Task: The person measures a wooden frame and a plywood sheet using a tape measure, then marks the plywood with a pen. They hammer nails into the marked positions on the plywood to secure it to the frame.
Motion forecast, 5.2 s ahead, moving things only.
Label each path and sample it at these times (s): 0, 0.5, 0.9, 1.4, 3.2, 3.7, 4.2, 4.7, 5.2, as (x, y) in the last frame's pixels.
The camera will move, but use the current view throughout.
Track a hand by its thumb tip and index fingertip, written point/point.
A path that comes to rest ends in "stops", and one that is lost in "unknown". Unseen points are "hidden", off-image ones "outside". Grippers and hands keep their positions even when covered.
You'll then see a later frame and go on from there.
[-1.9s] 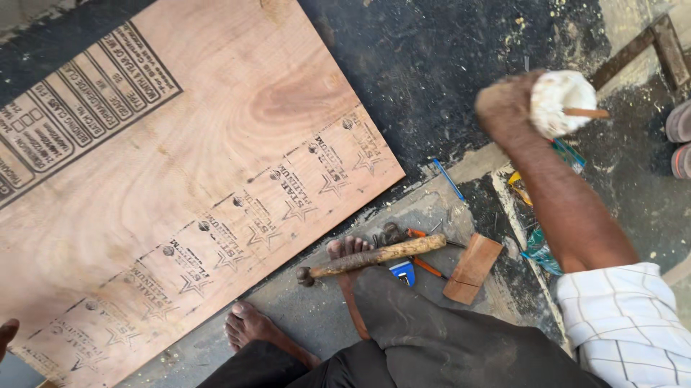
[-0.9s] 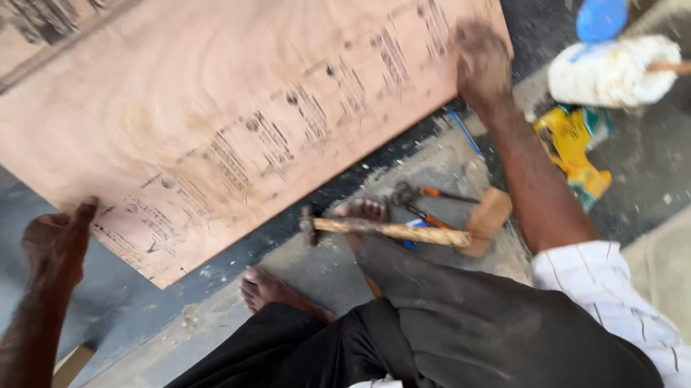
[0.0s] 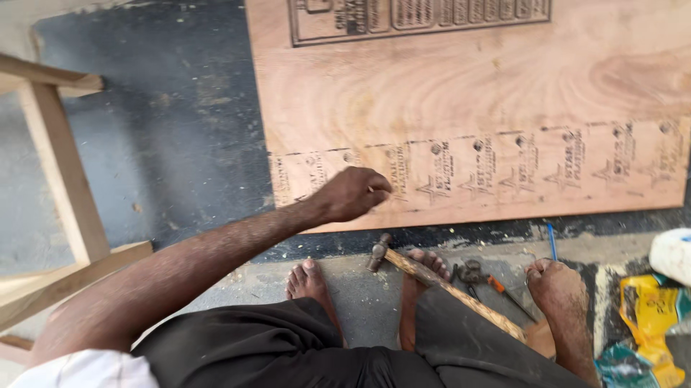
wooden-handled hammer: (443, 286) (443, 286) (428, 263) (426, 72) (383, 284) (390, 285) (390, 285) (407, 259) (418, 254)
small metal nail: hidden hidden hidden hidden hidden hidden (376, 249) (333, 214) (333, 217)
left hand: (384, 195)/(385, 190) (397, 168)/(400, 162) outside outside unknown
right hand: (526, 265)/(530, 264) (421, 195)/(427, 187) (438, 282)/(440, 252) (439, 111)/(458, 89) (417, 297)/(412, 287) (516, 268)/(518, 268) (380, 257)/(386, 244) (417, 272)/(422, 246) (431, 272)/(436, 246)

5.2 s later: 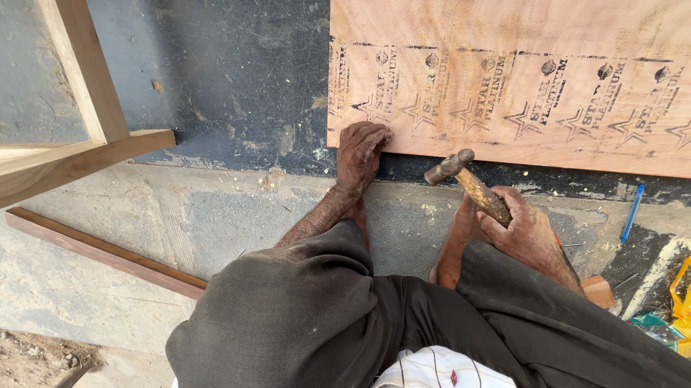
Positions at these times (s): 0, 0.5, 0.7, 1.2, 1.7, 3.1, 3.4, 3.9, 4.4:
wooden-handled hammer: (483, 196) (461, 173) (476, 162) (475, 166) (454, 167) (466, 167) (450, 169) (448, 170) (452, 179)
right hand: (482, 217)/(493, 191) (461, 196)/(465, 159) (470, 182)/(482, 147) (471, 186)/(481, 153) (455, 190)/(460, 157) (462, 188)/(471, 154) (450, 191)/(454, 160) (452, 183)/(451, 164) (448, 189)/(446, 169)

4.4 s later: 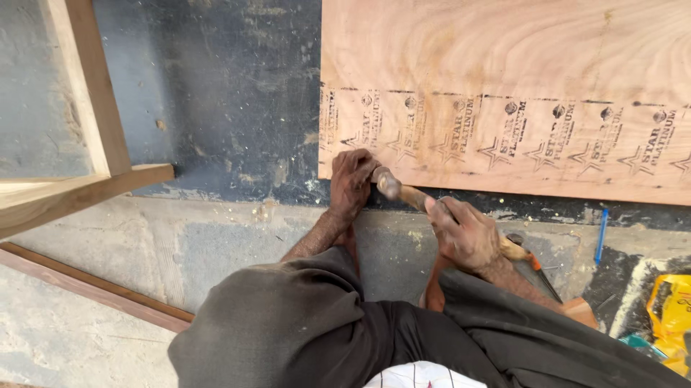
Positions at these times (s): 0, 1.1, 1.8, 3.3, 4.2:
wooden-handled hammer: (432, 207) (422, 247) stops
blue and white tape measure: hidden hidden (468, 296) (305, 39) outside
left hand: (373, 170)/(375, 161) (306, 139)/(306, 129) (307, 149)/(308, 143) (280, 43)/(279, 3) outside
right hand: (430, 216)/(427, 198) (522, 266)/(533, 260) (525, 301)/(548, 299) (290, 98)/outside outside/(106, 31)

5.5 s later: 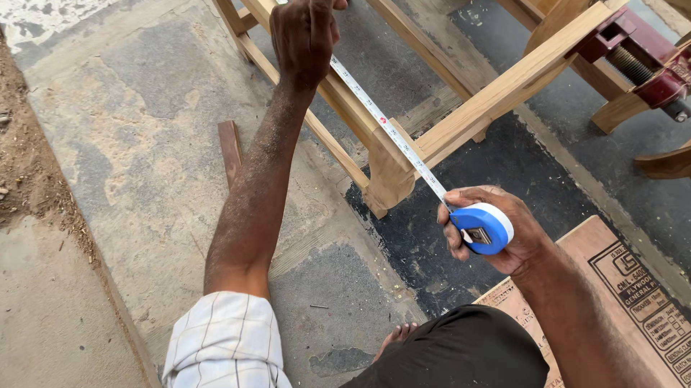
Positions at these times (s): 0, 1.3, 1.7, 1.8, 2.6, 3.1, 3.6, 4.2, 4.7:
blue and white tape measure: (482, 228) (487, 247) (504, 267) (505, 268) (510, 315) (469, 345) (446, 325) (450, 330) (436, 290)
left hand: outside/(342, 13) (332, 21)/(332, 31) unknown
right hand: (458, 194)/(447, 208) (462, 207)/(449, 234) (465, 208)/(453, 233) (466, 209)/(454, 234) (571, 280)/(531, 276) (504, 351)/(490, 344) (503, 376)/(492, 368) outside outside

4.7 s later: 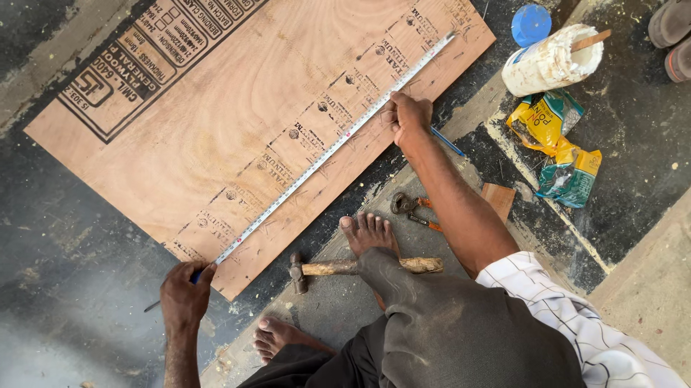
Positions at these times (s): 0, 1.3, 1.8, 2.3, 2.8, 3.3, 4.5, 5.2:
blue and white tape measure: (199, 275) (222, 238) (210, 250) (214, 246) (216, 244) (216, 243) (204, 264) (45, 216)
blue pen: (448, 141) (255, 237) (258, 238) (217, 262) (219, 257) (219, 257) (291, 169) (220, 10)
left hand: (212, 265)/(206, 265) (228, 232)/(226, 237) (213, 245)/(213, 249) (217, 241)/(214, 245) (220, 237)/(217, 243) (220, 237)/(217, 243) (210, 254)/(207, 261) (77, 214)/(71, 215)
right hand: (395, 94)/(395, 99) (278, 208)/(266, 201) (282, 200)/(270, 192) (248, 231)/(240, 225) (246, 229)/(243, 223) (244, 231)/(243, 222) (315, 149)/(305, 134) (227, 27)/(225, 26)

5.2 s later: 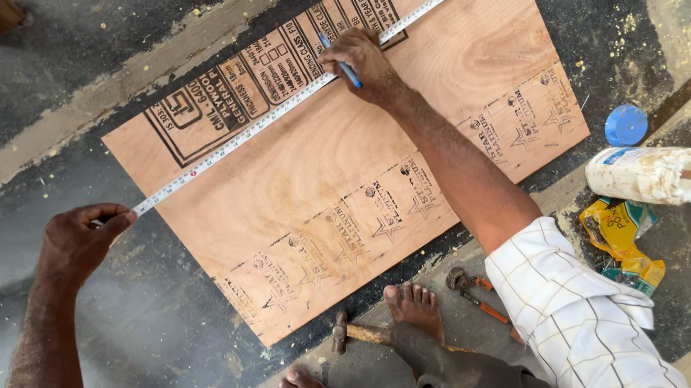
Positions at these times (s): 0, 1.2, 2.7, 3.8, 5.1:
blue and white tape measure: (106, 224) (109, 199) (149, 163) (154, 161) (490, 252)
blue pen: (341, 63) (337, 61) (212, 143) (217, 142) hidden
left hand: (130, 219)/(122, 217) (134, 201)/(123, 197) (154, 150)/(150, 150) (156, 149)/(154, 149) (316, 304)/(315, 295)
right hand: (325, 65)/(323, 63) (324, 60)/(323, 62) (195, 149)/(191, 146) (199, 148)/(198, 145) (467, 258)/(483, 247)

